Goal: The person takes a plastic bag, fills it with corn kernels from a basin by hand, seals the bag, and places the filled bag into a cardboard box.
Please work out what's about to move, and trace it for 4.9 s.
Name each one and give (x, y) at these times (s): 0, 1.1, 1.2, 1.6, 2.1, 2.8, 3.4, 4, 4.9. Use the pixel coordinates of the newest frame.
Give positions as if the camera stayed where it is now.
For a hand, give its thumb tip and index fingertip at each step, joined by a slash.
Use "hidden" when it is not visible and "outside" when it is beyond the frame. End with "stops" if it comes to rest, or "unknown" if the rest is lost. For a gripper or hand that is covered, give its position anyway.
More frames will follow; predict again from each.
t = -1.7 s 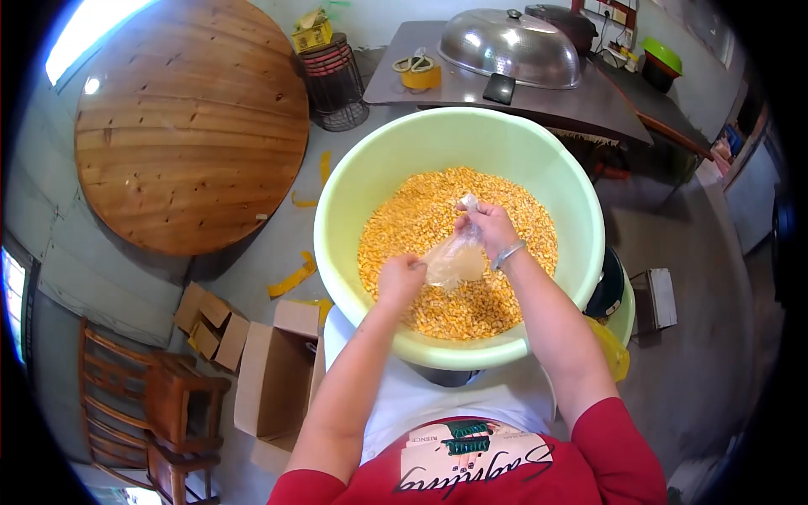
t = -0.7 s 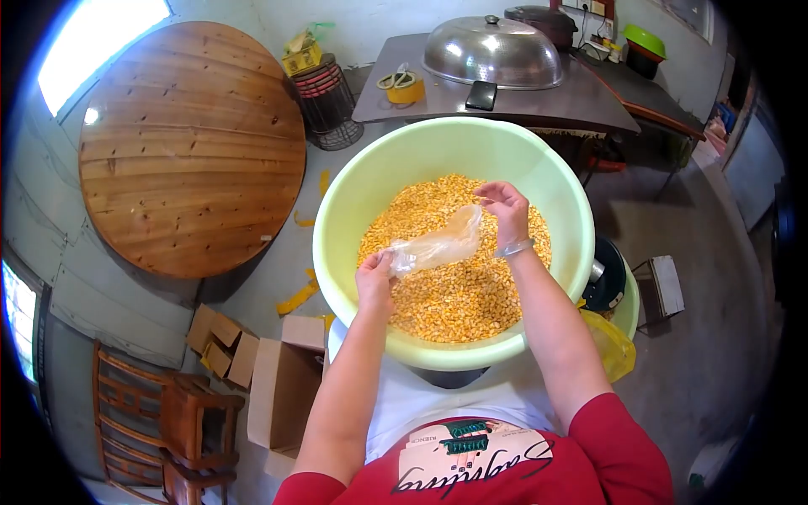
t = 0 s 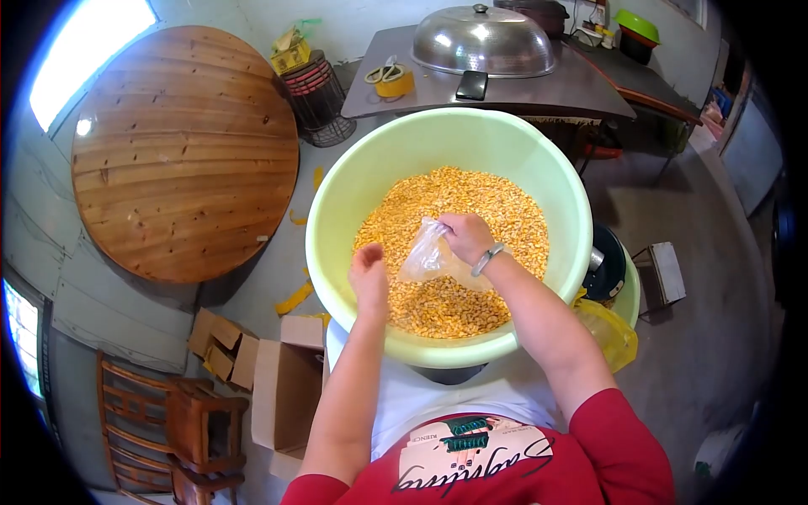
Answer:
clear plastic bag: (436, 256) (427, 276) (430, 271) (432, 273) (435, 273) (445, 279) (441, 294) (446, 297) hidden
left hand: (388, 258)/(382, 249) (402, 261)/(399, 266) (404, 260)/(402, 265) (404, 277)/(396, 271) (398, 280)/(393, 277) (407, 282)/(399, 279) (406, 284)/(403, 280) (407, 287)/(408, 287) unknown
right hand: (443, 228)/(441, 229) (422, 258)/(418, 253) (418, 270)/(415, 266) (456, 272)/(458, 264) (437, 299)/(430, 299) (455, 224)/(448, 224) (466, 274)/(477, 270) (481, 251)/(485, 254) (457, 268)/(459, 277)

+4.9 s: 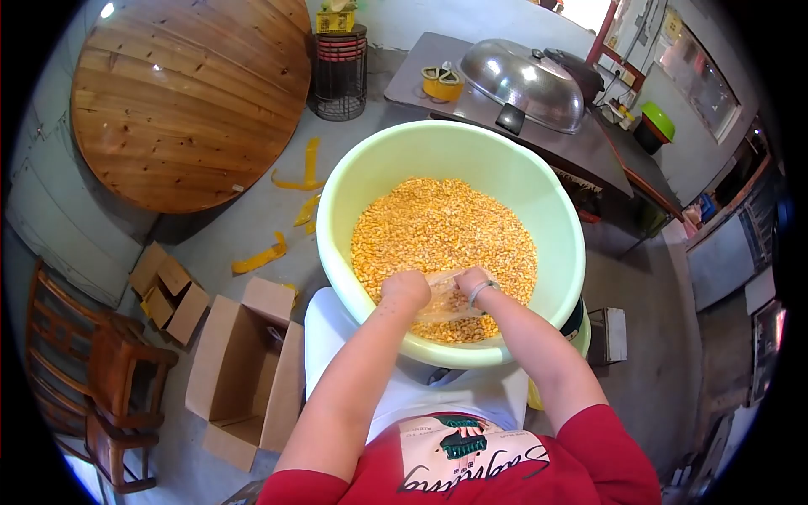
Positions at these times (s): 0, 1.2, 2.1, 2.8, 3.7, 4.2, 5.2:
right hand: (457, 277)/(455, 286) (484, 261)/(482, 257) (481, 255)/(481, 264) (442, 281)/(437, 282) (475, 300)/(478, 296) (479, 282)/(484, 285) (431, 280)/(418, 278)

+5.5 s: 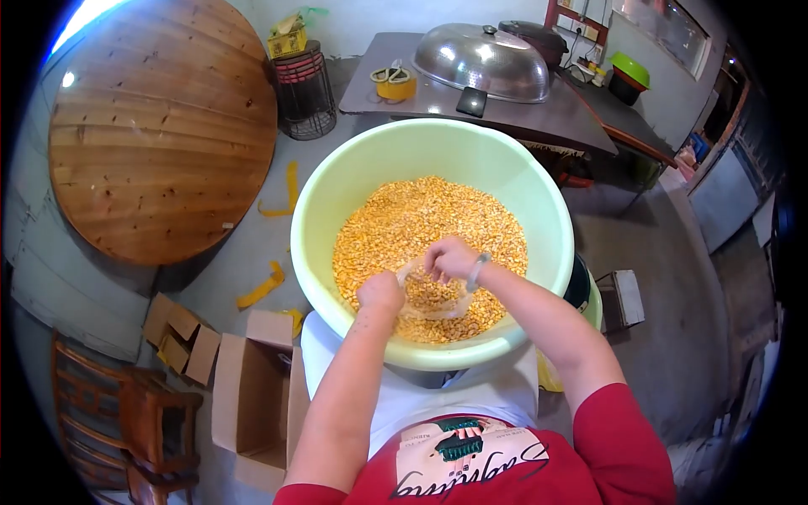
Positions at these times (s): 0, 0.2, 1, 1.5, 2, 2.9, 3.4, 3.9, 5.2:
right hand: (439, 263)/(428, 267) (478, 247)/(471, 249) (460, 282)/(467, 285) (405, 274)/(412, 284) (393, 274)/(389, 279) (483, 254)/(478, 251) (465, 303)/(468, 303) (480, 265)/(491, 267) (470, 279)/(471, 277)

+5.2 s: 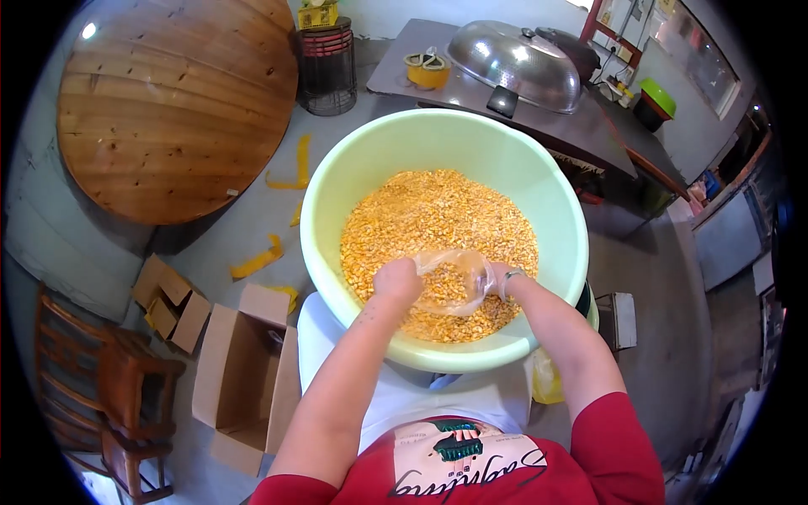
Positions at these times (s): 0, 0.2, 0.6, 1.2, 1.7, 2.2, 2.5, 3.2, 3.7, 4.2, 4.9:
right hand: (479, 280)/(480, 278) (467, 297)/(471, 294) (470, 291)/(473, 292) (433, 261)/(438, 269) (444, 255)/(437, 259) (473, 297)/(473, 294) (465, 308)/(467, 303) (452, 266)/(459, 278) (417, 257)/(413, 263) (465, 294)/(459, 299) (466, 324)/(464, 313)

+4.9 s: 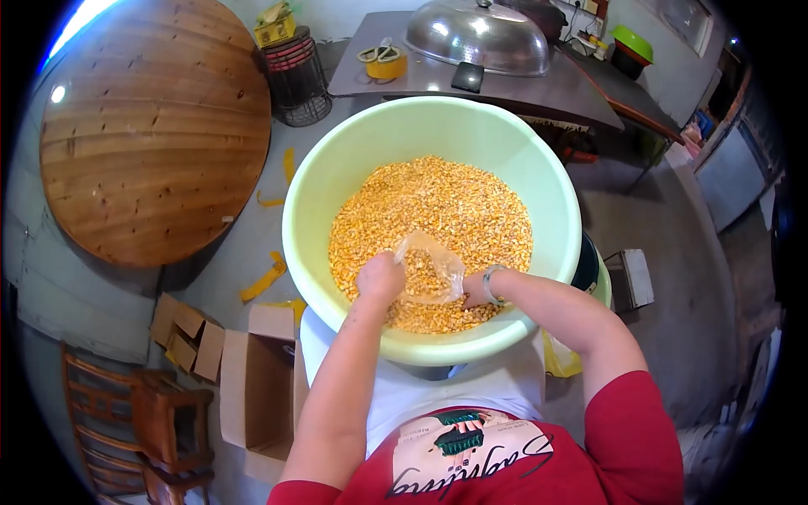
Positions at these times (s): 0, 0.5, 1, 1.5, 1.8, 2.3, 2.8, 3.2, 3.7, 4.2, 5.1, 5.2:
clear plastic bag: (429, 269) (430, 268) (428, 272) (440, 266) (440, 265) (436, 282) (437, 303) (434, 302) (435, 309) (422, 298) (430, 300) (429, 300)
left hand: (399, 265)/(393, 265) (403, 263)/(395, 265) (404, 265)/(397, 263) (401, 266)/(398, 262) (405, 270)/(398, 265) (382, 273)/(383, 264) (373, 277)/(373, 277) (382, 261)/(388, 260) (425, 266)/(425, 267) (380, 262)/(383, 267) (425, 267)/(425, 263) (427, 264)/(424, 258)
right hand: (463, 311)/(462, 299) (462, 256)/(465, 263) (428, 247)/(431, 252) (456, 231)/(448, 230) (470, 263)/(478, 238) (498, 248)/(488, 250) (495, 252)/(491, 251) (455, 249)/(454, 248) (430, 270)/(421, 255) (441, 251)/(437, 261) (428, 279)/(427, 286) (428, 290)/(428, 294)

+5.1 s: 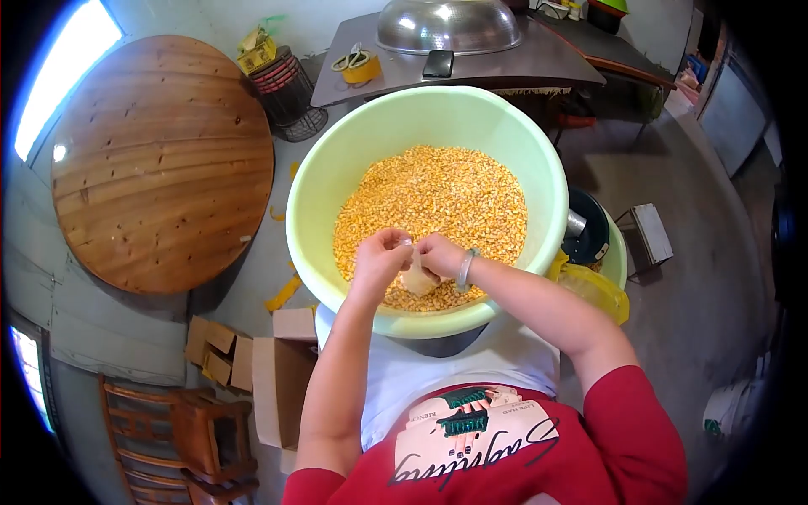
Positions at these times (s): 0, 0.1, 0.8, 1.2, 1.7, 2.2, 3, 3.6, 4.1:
left hand: (407, 244)/(408, 241) (409, 242)/(407, 237) (314, 358)/(305, 345) (345, 299)/(320, 270) (423, 261)/(424, 256) (405, 250)/(410, 246) (397, 247)/(398, 245) (389, 258)/(392, 258) (416, 245)/(415, 237)
right hand: (414, 256)/(414, 262) (414, 266)/(414, 269) (406, 259)/(421, 274) (409, 247)/(411, 259) (417, 237)/(419, 249) (418, 254)/(415, 250) (416, 248)/(417, 245) (446, 258)/(452, 256) (434, 251)/(429, 248)

